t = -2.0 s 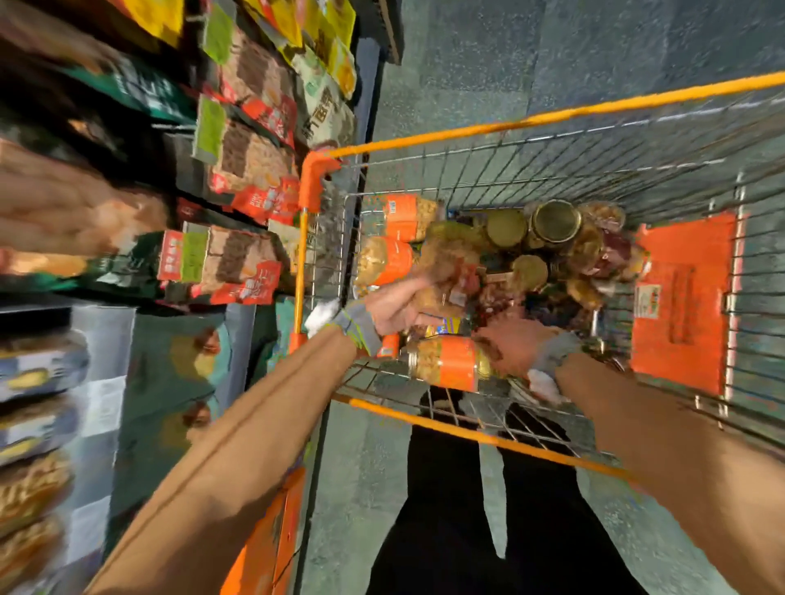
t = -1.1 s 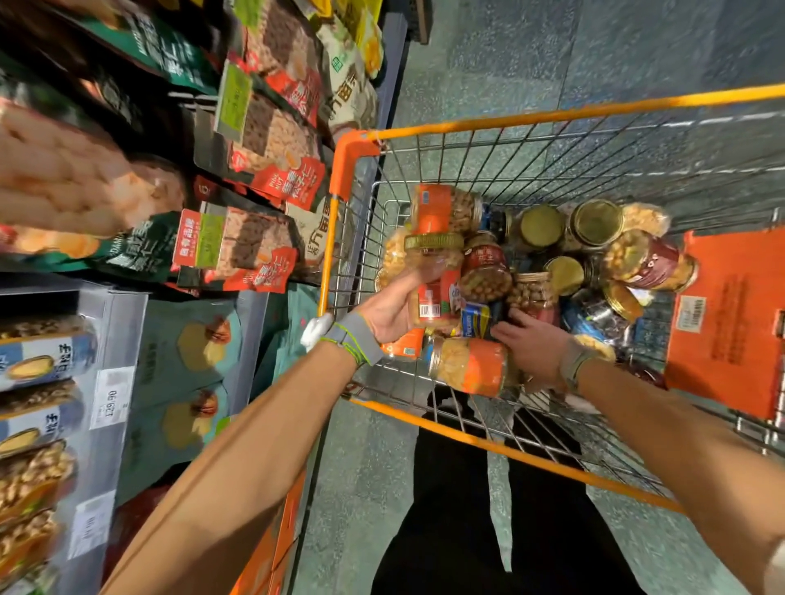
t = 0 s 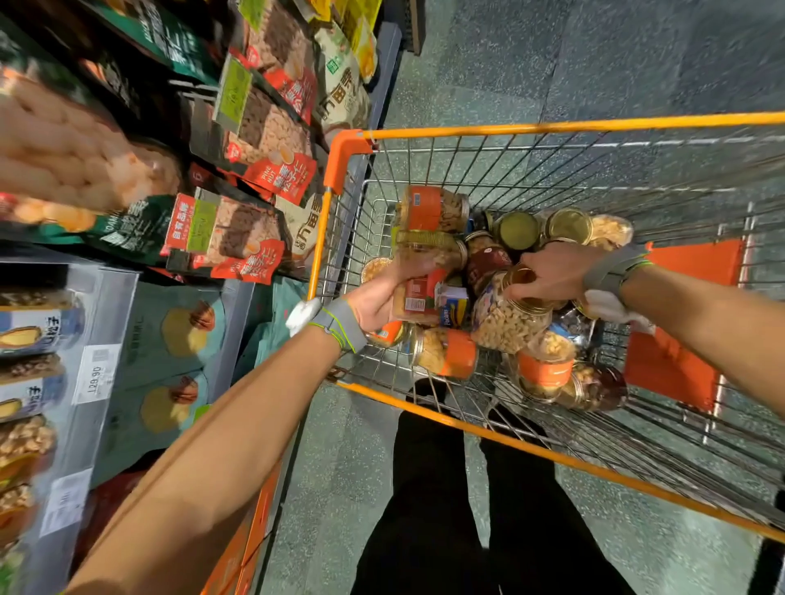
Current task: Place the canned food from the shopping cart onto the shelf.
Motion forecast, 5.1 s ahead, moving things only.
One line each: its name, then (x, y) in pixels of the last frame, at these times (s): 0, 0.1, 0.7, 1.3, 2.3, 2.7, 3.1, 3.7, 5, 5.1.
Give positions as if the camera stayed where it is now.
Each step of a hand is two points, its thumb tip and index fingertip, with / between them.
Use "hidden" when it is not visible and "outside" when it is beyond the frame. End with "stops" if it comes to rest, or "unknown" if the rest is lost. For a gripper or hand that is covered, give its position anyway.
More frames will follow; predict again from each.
red-label cashew jar with gold lid: (422, 280) (412, 276) (349, 254) (315, 254) (318, 253) (376, 230) (403, 228) (435, 231) (434, 256) (428, 256)
large blue-label nut jar with gold lid: (509, 313) (507, 312) hidden hidden (520, 324) stops
dark-red-label peanut jar: (487, 261) (487, 261) (487, 261) (487, 261) (487, 261) (487, 261) (488, 253) (578, 220) (528, 218) (528, 218)
orange-label nut jar: (434, 210) (434, 210) (434, 210) (434, 210) (423, 213) (476, 248) stops
left hand: (448, 268)/(451, 270) (437, 267)/(439, 265) (356, 243)/(352, 233) (309, 235)/(346, 240) (314, 233)/(348, 237) (374, 216)/(393, 228) (407, 215)/(428, 223) (445, 208)/(457, 227) (438, 242)/(449, 255) (434, 242)/(434, 254)
right hand: (500, 294)/(530, 275) (494, 298)/(539, 283) (426, 303)/(416, 268) (425, 287)/(401, 246) (415, 242)/(426, 187) (501, 247)/(516, 245) (461, 279)/(495, 252) (581, 195)/(575, 220) (544, 251)/(590, 245) (545, 230)/(588, 230)

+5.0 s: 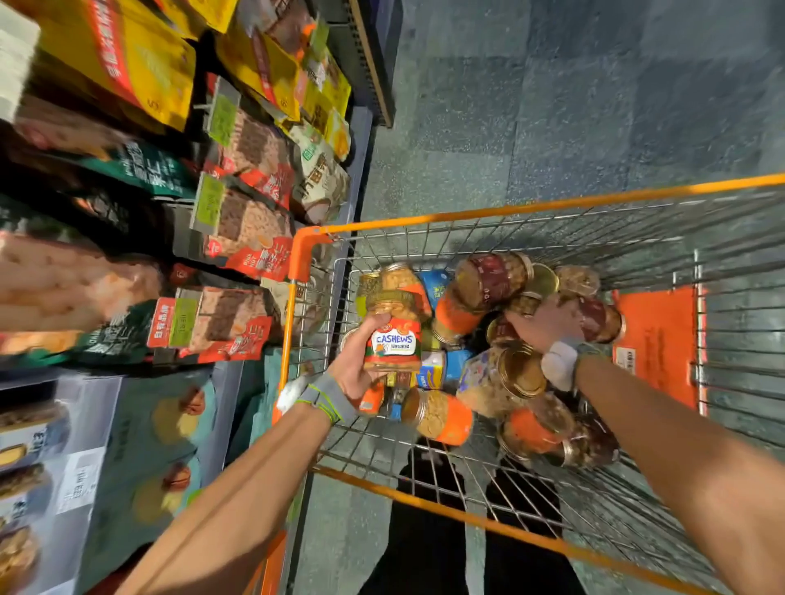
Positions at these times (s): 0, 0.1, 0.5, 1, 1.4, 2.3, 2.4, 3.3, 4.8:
red-label cashew jar with gold lid: (394, 332) (388, 333) (385, 316) (368, 311) (338, 306) outside hidden hidden hidden
orange-label nut jar: hidden hidden hidden (427, 319) (403, 296) outside outside hidden hidden
left hand: (395, 320)/(409, 329) (391, 321)/(396, 329) (385, 307)/(400, 314) (366, 301)/(385, 310) (330, 295)/(353, 303) outside unknown
right hand: (506, 310)/(553, 298) (503, 292)/(547, 286) (476, 247)/(507, 265) (450, 331)/(442, 295) (392, 294)/(417, 269) outside/(118, 572) unknown

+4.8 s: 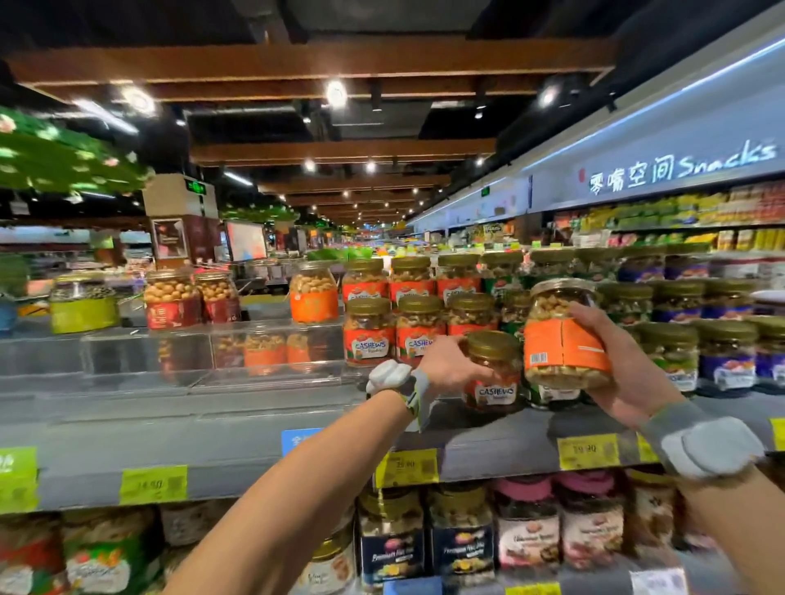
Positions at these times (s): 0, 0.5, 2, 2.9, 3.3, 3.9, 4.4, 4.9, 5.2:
orange-label nut jar: (565, 335) (559, 325) (178, 294) (254, 297) (264, 294) stops
left hand: (507, 379)/(474, 349) (510, 355)/(467, 320) (204, 322)/(180, 282) (258, 306)/(226, 277) (273, 315)/(244, 281) stops
right hand: (569, 307)/(544, 311) (569, 302)/(538, 312) (119, 255)/(152, 249) (225, 276)/(251, 262) (238, 244)/(260, 240) (282, 263)/(316, 262) (296, 262)/(314, 275) (292, 262)/(311, 273) (289, 253)/(308, 248)

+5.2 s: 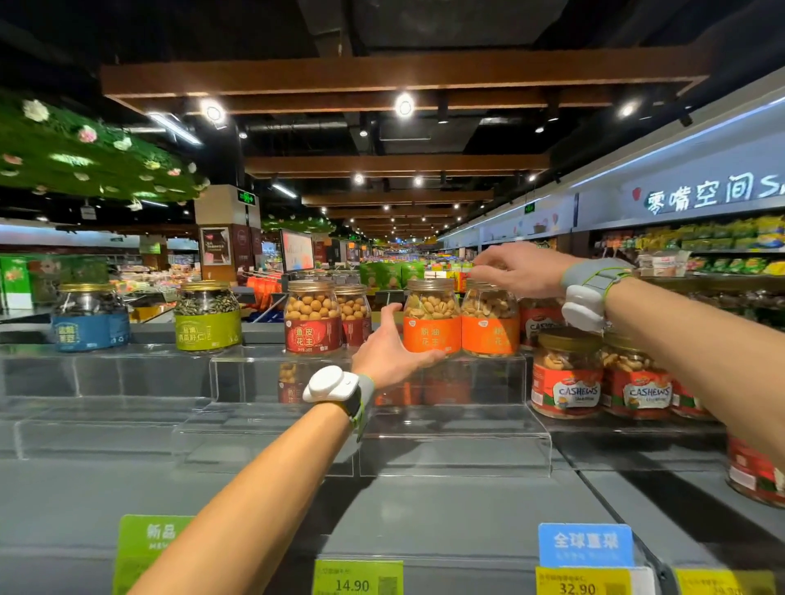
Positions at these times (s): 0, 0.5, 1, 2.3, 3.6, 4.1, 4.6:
left hand: (446, 351)/(399, 304) (476, 323)/(463, 301) outside unknown
right hand: (468, 269)/(474, 263) (570, 277)/(559, 281) outside unknown

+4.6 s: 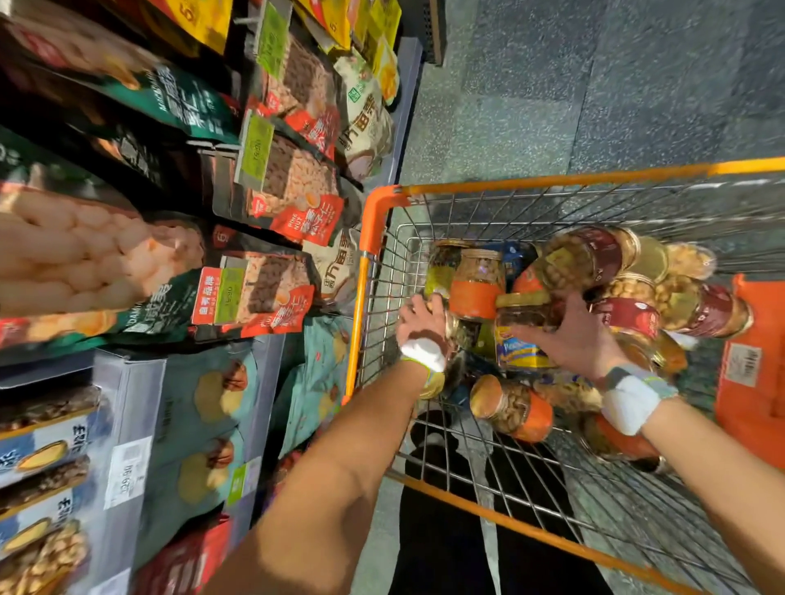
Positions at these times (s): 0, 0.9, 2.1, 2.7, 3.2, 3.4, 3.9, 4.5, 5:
dark-red-label peanut jar: (585, 258) (585, 258) (585, 258) (585, 258) (585, 258) (585, 258) (585, 258) (592, 262) (614, 324)
dark-red-label peanut jar: (627, 313) (627, 313) (611, 327) (572, 338) (568, 337) (570, 339) (569, 353) (549, 365) (549, 365)
dark-red-label peanut jar: (700, 308) (700, 308) (700, 308) (700, 308) (700, 308) (700, 308) (700, 308) (715, 304) (771, 346)
dark nut jar with maroon label: hidden hidden (678, 463) (668, 445) (670, 441) (709, 426) (708, 432) (697, 430) (697, 430)
blue-and-yellow-label nut jar: (526, 331) (516, 342) (479, 367) stops
left hand: (447, 340)/(429, 296) (477, 318)/(469, 292) (640, 357)/(601, 328) (591, 378)/(554, 312) (577, 380)/(549, 311) (584, 374)/(553, 308) (571, 358)/(560, 331) (584, 291)/(586, 224) (618, 334)/(598, 289)
right hand: (510, 328)/(554, 296) (524, 369)/(533, 332) (657, 434)/(650, 424) (699, 454)/(689, 434) (692, 479)/(671, 413) (682, 437)/(707, 417) (684, 433)/(725, 409) (680, 327)/(710, 269) (716, 392)/(729, 321)

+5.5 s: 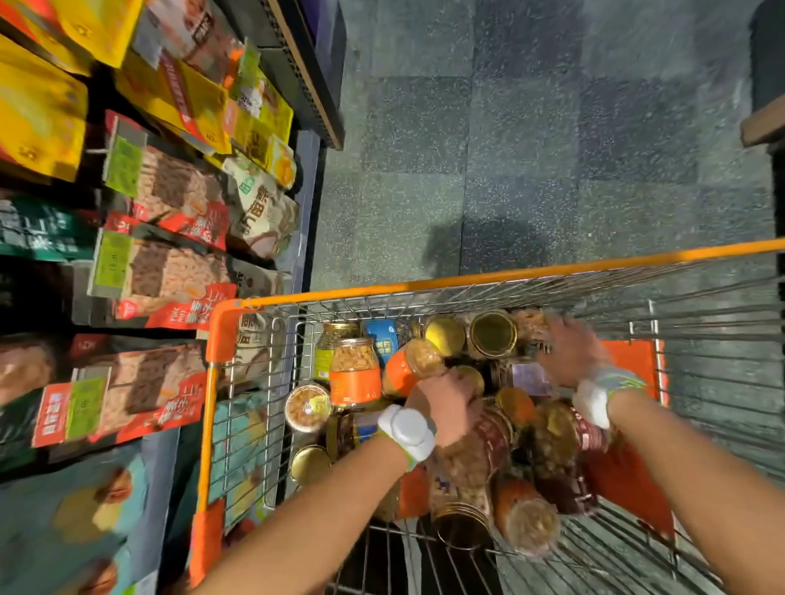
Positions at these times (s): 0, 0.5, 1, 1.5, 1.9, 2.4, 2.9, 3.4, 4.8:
red-label cashew jar with gold lid: (532, 329) (533, 331) (532, 370) (357, 395) (308, 423) (327, 395) (341, 377) (343, 387) hidden
orange-label nut jar: (412, 366) (412, 366) (412, 366) (412, 366) (404, 370) (378, 382) (378, 382) (378, 382) hidden
left hand: (474, 399)/(464, 396) (429, 388)/(426, 364) (539, 377)/(500, 361) (380, 413)/(348, 390) (323, 432)/(293, 406) (347, 405)/(316, 375) (359, 386)/(331, 360) (359, 390)/(333, 364) unknown
right hand: (538, 354)/(550, 320) (509, 334)/(538, 318) (557, 394)/(549, 399) (448, 386)/(450, 369) (388, 393)/(432, 343) (371, 413)/(394, 419) (443, 365)/(462, 319) (431, 354)/(468, 323) unknown

